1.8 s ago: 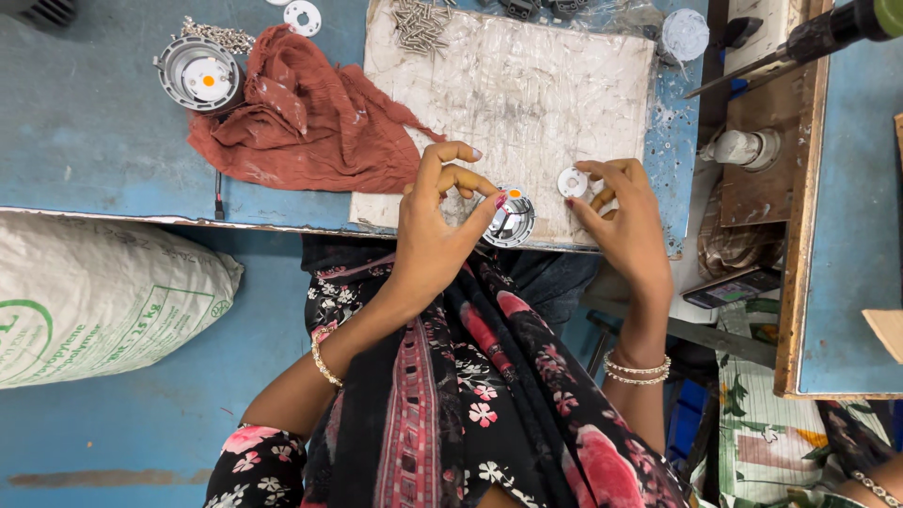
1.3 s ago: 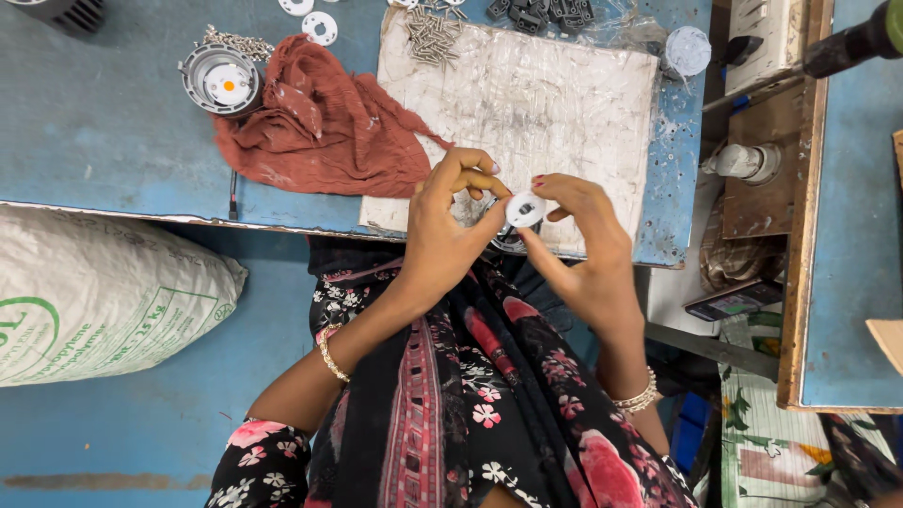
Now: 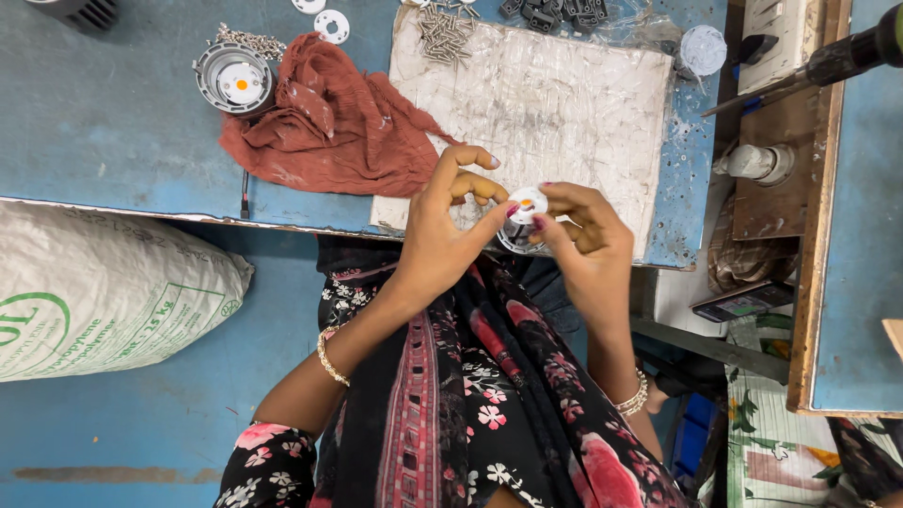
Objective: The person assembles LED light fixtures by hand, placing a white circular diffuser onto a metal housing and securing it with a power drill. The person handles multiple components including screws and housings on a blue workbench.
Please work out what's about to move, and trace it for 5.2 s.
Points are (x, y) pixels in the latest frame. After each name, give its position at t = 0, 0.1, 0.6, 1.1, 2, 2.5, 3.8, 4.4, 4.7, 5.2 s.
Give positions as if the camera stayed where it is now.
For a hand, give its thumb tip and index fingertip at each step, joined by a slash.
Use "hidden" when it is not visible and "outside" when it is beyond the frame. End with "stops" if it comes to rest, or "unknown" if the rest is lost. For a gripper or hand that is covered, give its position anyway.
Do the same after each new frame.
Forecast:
white plastic disc with centre hole: (528, 205) (529, 207) (531, 211) (529, 214) (529, 223) (531, 229) (526, 202) (534, 202) stops
round grey metal LED housing: (522, 229) (522, 229) (522, 229) (522, 229) (522, 229) (522, 229) (543, 198) (559, 193) stops
left hand: (510, 209)/(489, 166) (512, 209)/(490, 166) (518, 214)/(497, 167) (514, 215)/(490, 163) (515, 226)/(481, 181) (518, 233)/(488, 191) (529, 242)/(515, 210) (532, 240)/(538, 202) (531, 241)/(544, 194) (528, 242)/(530, 202)
right hand: (535, 221)/(546, 186) (546, 219)/(549, 192) (550, 221)/(545, 208) (544, 223)/(541, 213) (540, 230)/(537, 222) (545, 236)/(545, 227) (544, 208)/(543, 197) (552, 205)/(554, 198) (551, 201)/(551, 195) (546, 212)/(548, 205)

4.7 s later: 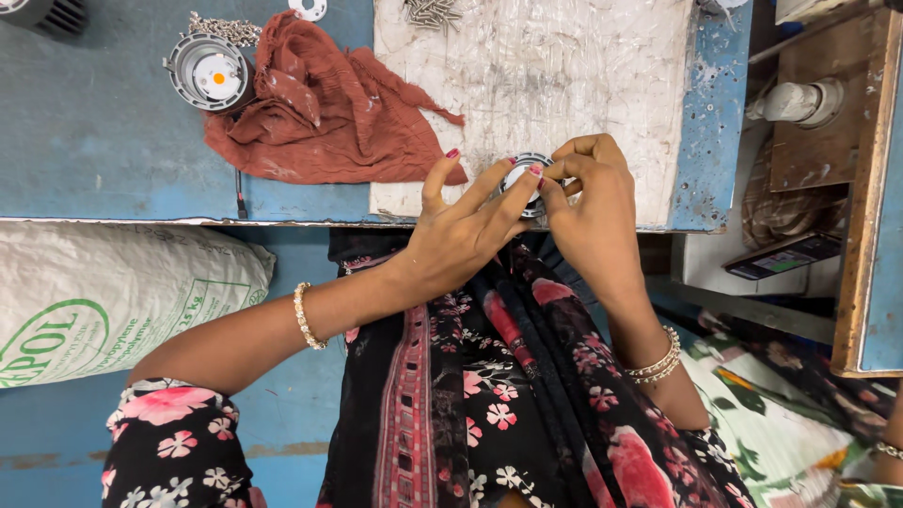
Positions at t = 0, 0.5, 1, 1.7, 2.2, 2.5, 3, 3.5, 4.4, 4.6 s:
left hand: (523, 226)/(530, 176) (520, 227)/(513, 186) (514, 196)/(473, 115) (511, 187)/(476, 125) (518, 187)/(483, 118) (516, 186)/(484, 134) (514, 187)/(483, 149) stops
right hand: (543, 180)/(544, 172) (539, 193)/(542, 184) (539, 199)/(539, 187) (535, 196)/(537, 183) (535, 197)/(537, 187) stops

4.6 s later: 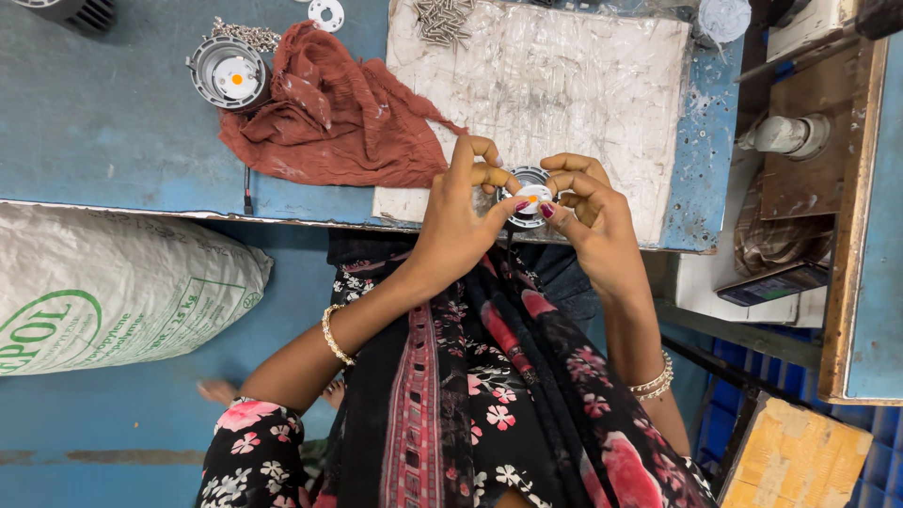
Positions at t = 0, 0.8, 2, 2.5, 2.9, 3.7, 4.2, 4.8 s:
round grey metal LED housing: (529, 198) (528, 196) (536, 193) (537, 194) (540, 194) (543, 200) (545, 204) (548, 208)
left hand: (521, 198)/(493, 159) (517, 197)/(493, 165) (510, 242)/(527, 233) (525, 241)/(556, 240) (529, 226)/(577, 233) (535, 233)/(570, 228) (527, 244)/(571, 229) (528, 245)/(569, 241)
right hand: (539, 209)/(540, 200) (541, 210)/(539, 199) (546, 204)/(547, 195) (551, 202)/(552, 195) (553, 204)/(556, 197) (559, 204)/(561, 195) (562, 208)/(560, 196) (610, 184)/(619, 160)

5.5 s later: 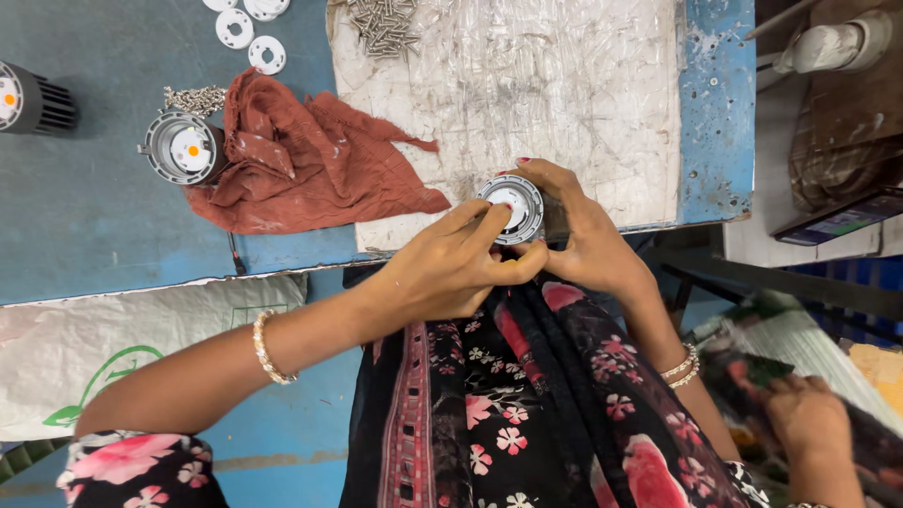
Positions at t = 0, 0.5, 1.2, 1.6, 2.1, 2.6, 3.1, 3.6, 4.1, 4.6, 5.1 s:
left hand: (493, 265)/(542, 248) (495, 247)/(537, 245) (499, 254)/(545, 240) (495, 228)/(505, 178) (496, 203)/(541, 155) (489, 193)/(539, 150) (490, 191)/(539, 152) (483, 203)/(525, 155) (490, 190)/(536, 135) (490, 206)/(523, 140) (479, 211)/(507, 143)
right hand: (516, 249)/(526, 163) (512, 251)/(522, 167) (521, 242)/(525, 160) (513, 245)/(522, 161) (512, 247)/(522, 164) (509, 249)/(523, 166) (510, 251)/(520, 172) (510, 252)/(522, 170) (512, 251)/(525, 167) (513, 261)/(526, 180) (516, 263)/(520, 185)

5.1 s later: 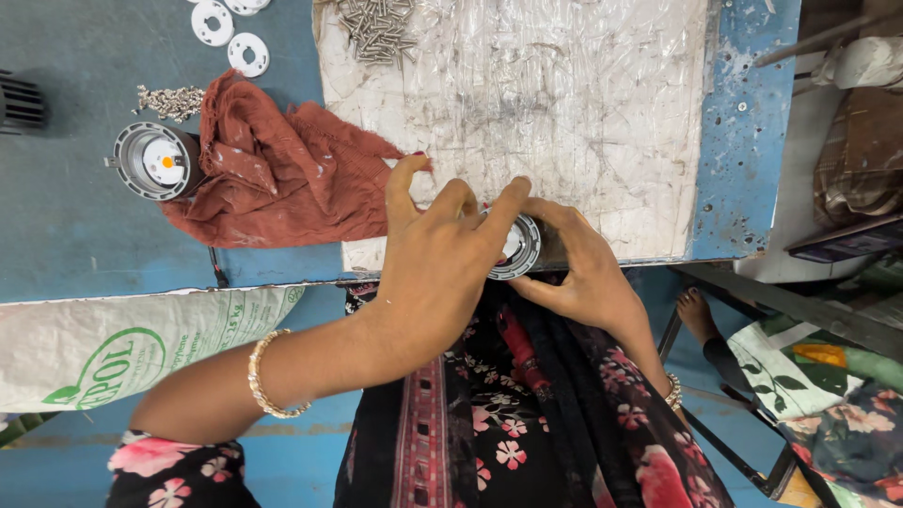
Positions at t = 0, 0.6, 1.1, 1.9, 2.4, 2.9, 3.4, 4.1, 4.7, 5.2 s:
round grey metal LED housing: (514, 246) (513, 240) (520, 241) (502, 236) (503, 244) (511, 238) (510, 242) (503, 230) (524, 222) (553, 207)
left hand: (484, 240)/(520, 174) (489, 248)/(533, 177) (499, 242)/(555, 171) (501, 234)/(542, 160) (490, 228)/(516, 145) (478, 237)/(513, 164) (480, 240)/(515, 174) (472, 218)/(511, 155) (500, 202)/(522, 176) (525, 199)/(558, 138)
right hand: (518, 282)/(529, 203) (516, 279)/(534, 195) (516, 276)/(549, 184) (518, 269)/(515, 246) (513, 279)/(518, 237) (505, 266)/(531, 193) (506, 268)/(532, 194) (492, 47)/(483, 33) (171, 51)/(159, 48) (184, 12)/(186, 5)

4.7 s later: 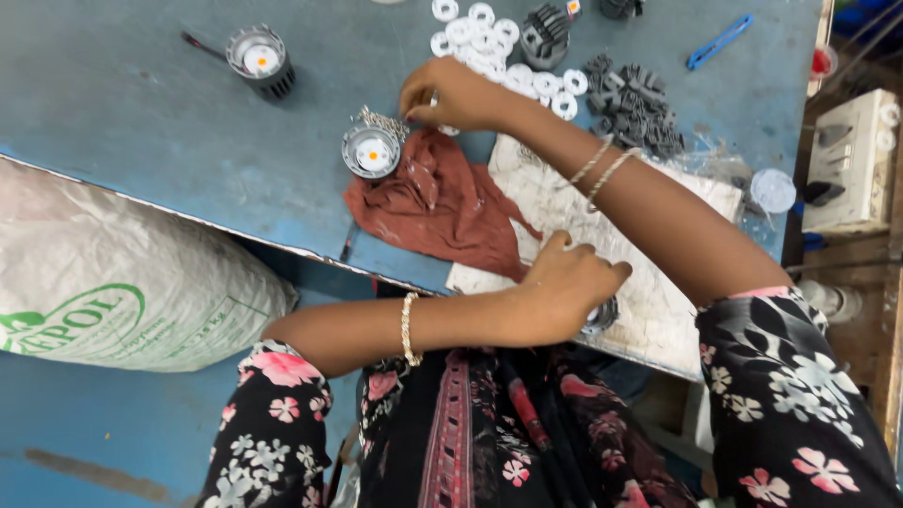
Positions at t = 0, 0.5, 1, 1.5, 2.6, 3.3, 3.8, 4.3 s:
round grey metal LED housing: (598, 312) (619, 310) (611, 305) (612, 303) (616, 300) (603, 298) stops
green and black electric screwdriver: hidden outside outside outside outside outside (828, 272) (778, 254)
small silver screw: hidden hidden hidden (757, 246) (804, 279) (731, 268) hidden hidden
left hand: (585, 293)/(609, 280) (600, 298)/(637, 267) (590, 297)/(625, 273) (591, 294)/(622, 276) (595, 287)/(628, 271) (581, 281)/(617, 268) stops
right hand: (414, 121)/(408, 116) (412, 109)/(415, 106) (617, 153)/(618, 157) (777, 238)/(774, 231) (814, 281)/(816, 272) outside outside/(874, 228) outside/(808, 224)

